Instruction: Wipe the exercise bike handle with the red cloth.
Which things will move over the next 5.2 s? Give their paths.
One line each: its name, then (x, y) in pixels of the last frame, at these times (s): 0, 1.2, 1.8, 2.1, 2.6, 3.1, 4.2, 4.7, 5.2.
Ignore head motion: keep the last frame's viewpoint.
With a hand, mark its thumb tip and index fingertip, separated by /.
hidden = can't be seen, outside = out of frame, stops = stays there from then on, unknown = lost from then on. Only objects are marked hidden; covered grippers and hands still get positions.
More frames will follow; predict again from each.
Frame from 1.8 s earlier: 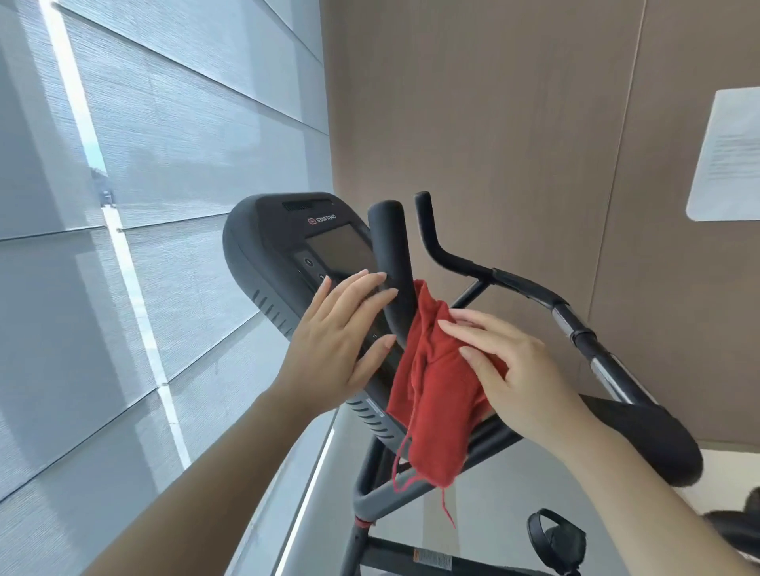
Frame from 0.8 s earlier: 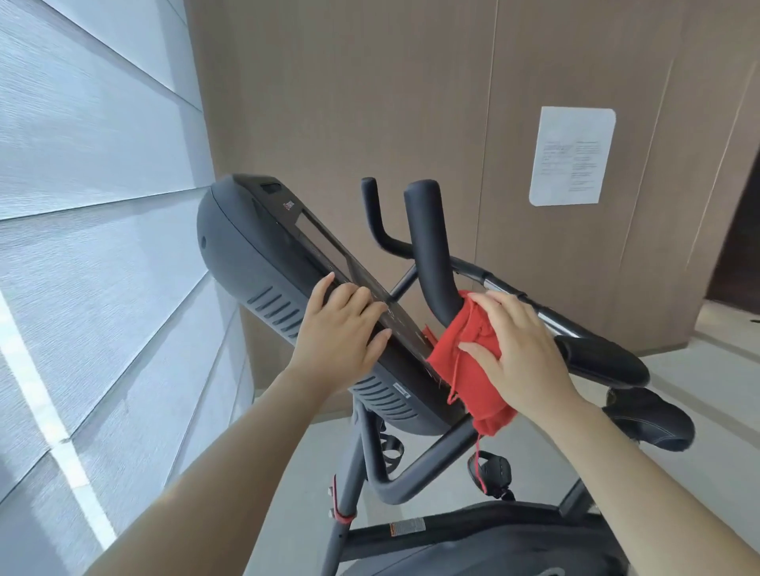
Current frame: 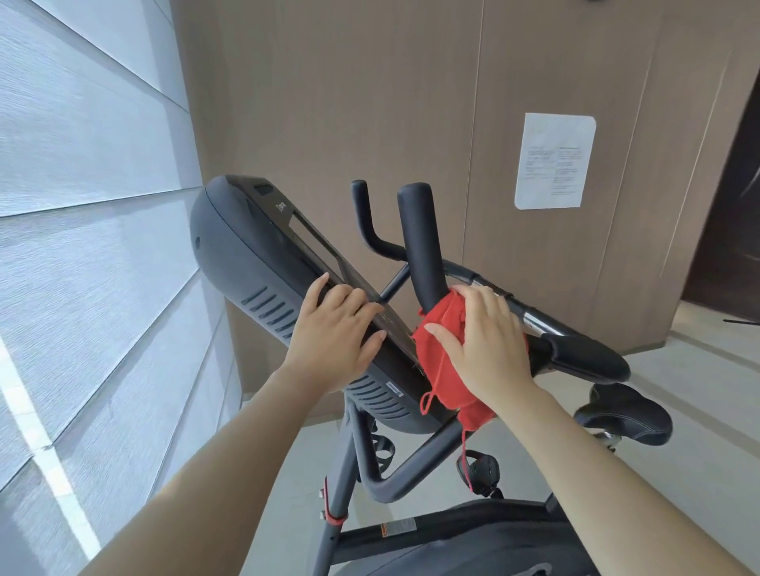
red cloth: (457, 359) (546, 367) (548, 367) (552, 374) (563, 363) (599, 369) (604, 344) (603, 349) (605, 356)
left hand: (382, 331)/(370, 317) (553, 313)/(530, 302) (560, 320)/(535, 327) (564, 316)/(536, 330) (568, 321)/(547, 326) (592, 324)/(576, 329) (605, 331)/(582, 327) (598, 326)/(570, 321) (597, 326)/(567, 323)
right hand: (427, 322)/(455, 287) (585, 313)/(549, 302) (582, 327)/(553, 341) (584, 328)/(556, 342) (590, 341)/(556, 335) (598, 339)/(566, 341) (574, 320)/(554, 340) (568, 320)/(557, 334) (569, 327)/(553, 338)

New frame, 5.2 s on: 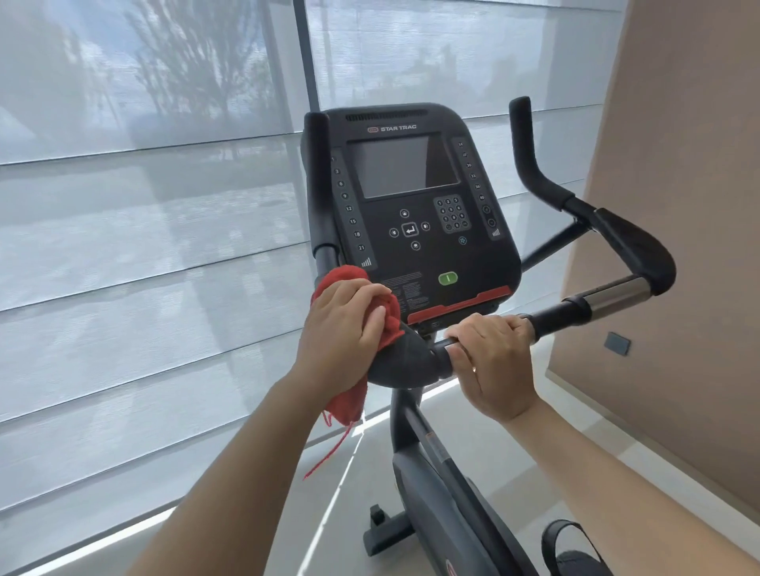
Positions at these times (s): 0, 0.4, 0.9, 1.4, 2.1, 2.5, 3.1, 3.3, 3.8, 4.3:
red cloth: (356, 333) (354, 340) (364, 358) (355, 353) (351, 368) (361, 347) (343, 358) (350, 362) (359, 366) (413, 368)
left hand: (377, 305)/(388, 292) (379, 300)/(391, 291) (387, 313)/(399, 296) (336, 297)/(343, 262) (330, 288)/(349, 255) (328, 286)/(347, 258) (327, 287)/(347, 257) (326, 287)/(346, 260) (326, 288)/(346, 264) (339, 278)/(354, 257)
right hand: (453, 332)/(454, 340) (451, 337)/(456, 342) (455, 338)/(452, 344) (381, 308)/(381, 286) (346, 322)/(373, 311) (343, 291)/(364, 280) (338, 319)/(365, 301) (336, 315)/(366, 301) (354, 320)/(366, 308) (410, 291)/(411, 300)

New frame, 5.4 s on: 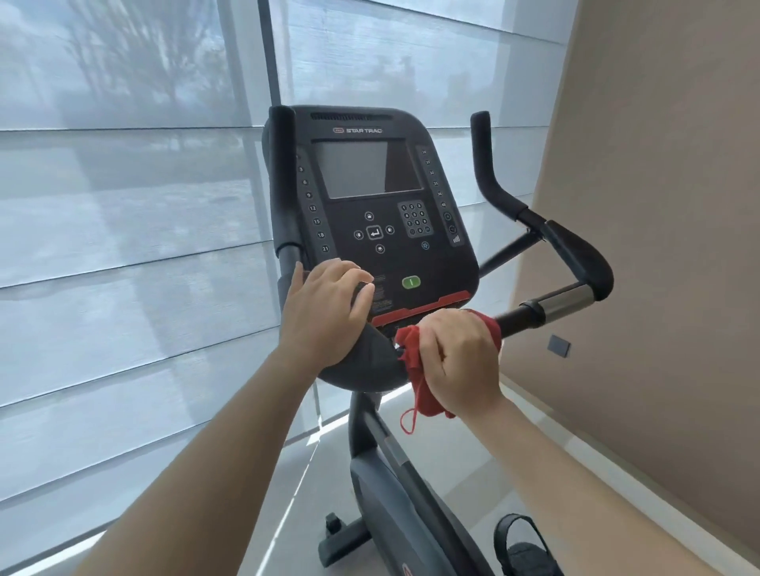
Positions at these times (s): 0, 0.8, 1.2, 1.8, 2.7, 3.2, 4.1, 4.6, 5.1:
red cloth: (433, 360) (434, 370) (384, 357) (368, 377) (320, 378) (295, 379) (341, 357) (358, 366) (348, 358)
left hand: (366, 280)/(372, 281) (359, 284)/(373, 287) (319, 269)/(340, 266) (320, 285)/(344, 298) (317, 289)/(343, 299) (313, 294)/(340, 301) (342, 275)/(368, 275) (378, 350)/(382, 331) (362, 334)/(354, 327)
right hand: (426, 319)/(423, 335) (424, 333)/(413, 335) (368, 309)/(367, 289) (379, 389)/(353, 320) (316, 369)/(343, 325) (300, 365)/(340, 338) (388, 312)/(397, 291) (430, 334)/(421, 314) (413, 341)/(410, 352)

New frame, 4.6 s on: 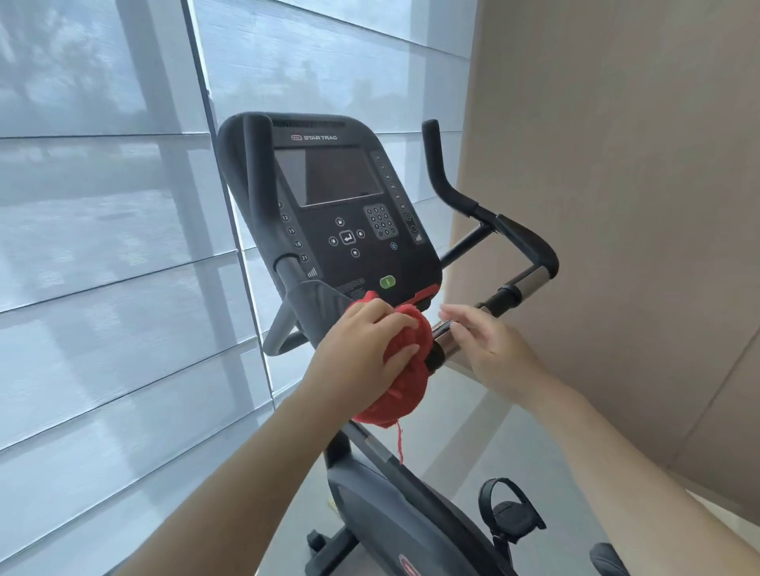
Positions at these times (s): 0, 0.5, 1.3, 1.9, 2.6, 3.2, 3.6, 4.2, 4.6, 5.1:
red cloth: (395, 362) (385, 357) (293, 322) (326, 317) (345, 331) (352, 331) (353, 337) (366, 340) (383, 371) (403, 359)
left hand: (414, 344)/(411, 327) (395, 332)/(384, 327) (294, 267)/(296, 266) (336, 287)/(333, 275) (363, 321)/(357, 305) (368, 320)/(354, 305) (372, 317)/(364, 308) (381, 339)/(369, 323) (418, 336)/(402, 333) (446, 308)/(429, 315)
right hand: (451, 323)/(436, 307) (436, 332)/(429, 343) (422, 305)/(413, 329) (430, 308)/(409, 326) (439, 306)/(431, 327) (442, 303)/(433, 327) (443, 306)/(432, 326) (447, 318)/(442, 333) (499, 283)/(492, 302) (493, 286)/(494, 304)

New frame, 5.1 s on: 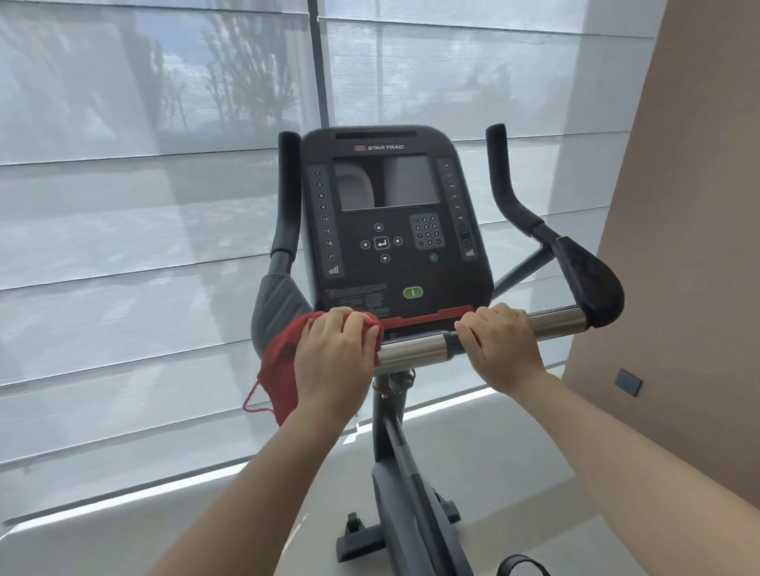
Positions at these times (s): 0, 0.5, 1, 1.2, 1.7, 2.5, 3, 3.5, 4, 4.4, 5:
red cloth: (306, 359) (365, 355) (415, 352) (408, 355) (405, 356) (361, 360) (430, 351) (485, 343) (486, 341) (495, 341) (536, 328)
left hand: (367, 323)/(364, 328) (433, 326)/(422, 322) (483, 315)/(469, 320) (476, 321)/(460, 319) (475, 310)/(458, 320) (415, 330)/(399, 324) (498, 309)/(479, 309) (537, 299)/(515, 307) (535, 300)/(514, 308) (536, 298)/(514, 307) (555, 284)/(536, 309)
right hand: (465, 316)/(475, 337) (467, 321)/(475, 338) (524, 296)/(521, 315) (526, 299)/(528, 320) (528, 299)/(531, 322) (523, 297)/(530, 323) (542, 281)/(524, 306) (584, 284)/(560, 301) (580, 286)/(563, 302) (580, 289)/(564, 294) (589, 283)/(568, 276)

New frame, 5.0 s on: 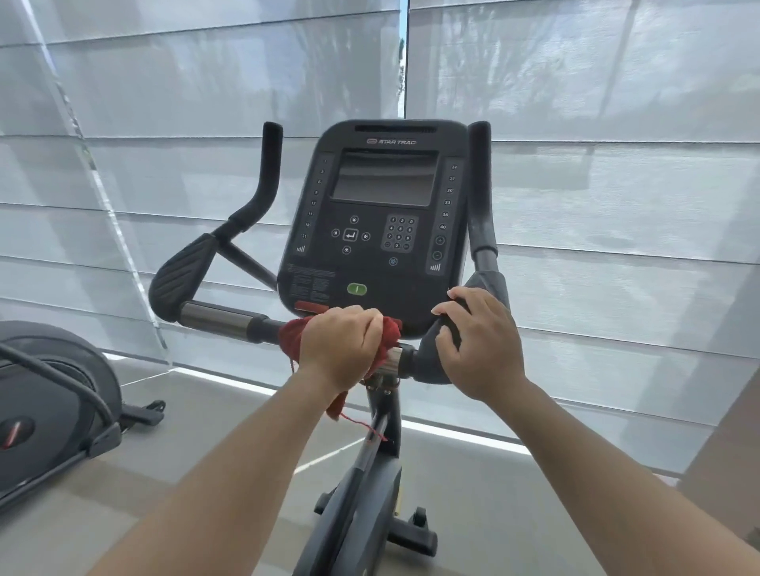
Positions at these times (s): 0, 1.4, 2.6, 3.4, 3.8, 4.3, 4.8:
red cloth: (336, 348) (333, 366) (328, 371) (406, 338) (373, 373) (396, 370) (421, 359)
left hand: (378, 311)/(373, 334) (297, 332)/(310, 317) (297, 327)/(312, 321) (296, 326)/(311, 326) (319, 324)/(326, 332) (319, 324)/(326, 333) (379, 289)/(383, 288)
right hand: (447, 329)/(440, 314) (334, 356)/(351, 328) (321, 347)/(349, 323) (415, 304)/(412, 282) (346, 352)/(367, 342) (384, 327)/(387, 317) (415, 329)/(423, 324)

